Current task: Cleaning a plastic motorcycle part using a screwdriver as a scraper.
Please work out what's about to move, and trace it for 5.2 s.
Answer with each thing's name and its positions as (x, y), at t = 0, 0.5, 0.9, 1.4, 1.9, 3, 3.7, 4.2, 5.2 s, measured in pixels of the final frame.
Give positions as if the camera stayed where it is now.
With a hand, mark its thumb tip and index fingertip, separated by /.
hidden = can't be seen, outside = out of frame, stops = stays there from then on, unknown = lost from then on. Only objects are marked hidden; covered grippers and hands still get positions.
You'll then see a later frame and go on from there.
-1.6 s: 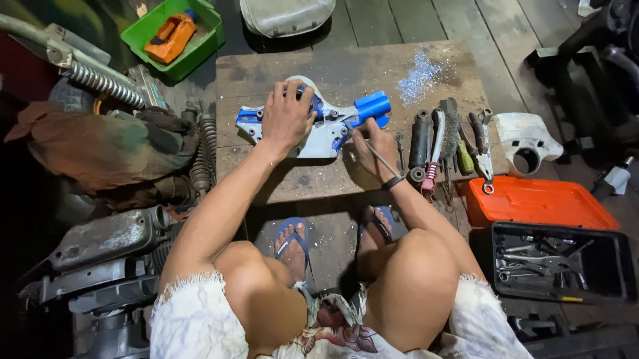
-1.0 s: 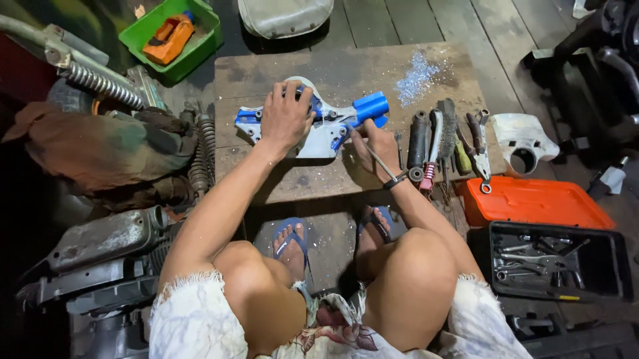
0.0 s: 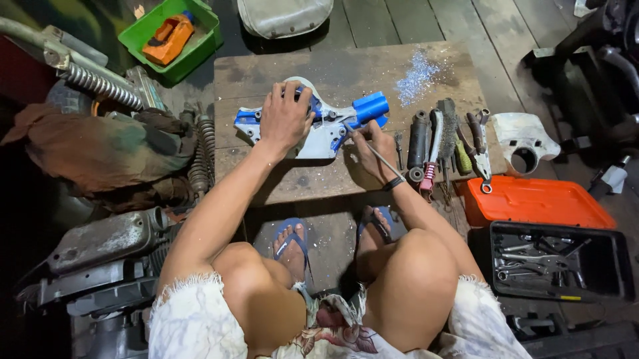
thin metal scraper tool with ring end: (376, 153) (372, 154) (377, 154) (371, 154) (384, 149) (398, 139) (393, 147) (399, 146) (404, 127)
left hand: (311, 113)/(306, 95) (311, 114)/(306, 94) (312, 113)/(307, 94) (311, 112)/(306, 94) (314, 114)/(306, 91) (313, 113)/(305, 92) (312, 115)/(305, 93) (308, 114)/(300, 86) (319, 106)/(294, 78)
right hand: (356, 133)/(362, 135) (352, 134)/(357, 135) (358, 132)/(362, 133) (354, 134)/(358, 133) (358, 123)/(366, 134) (369, 125)/(375, 133) (360, 127)/(364, 133) (379, 121)/(376, 117) (386, 108)/(395, 98)

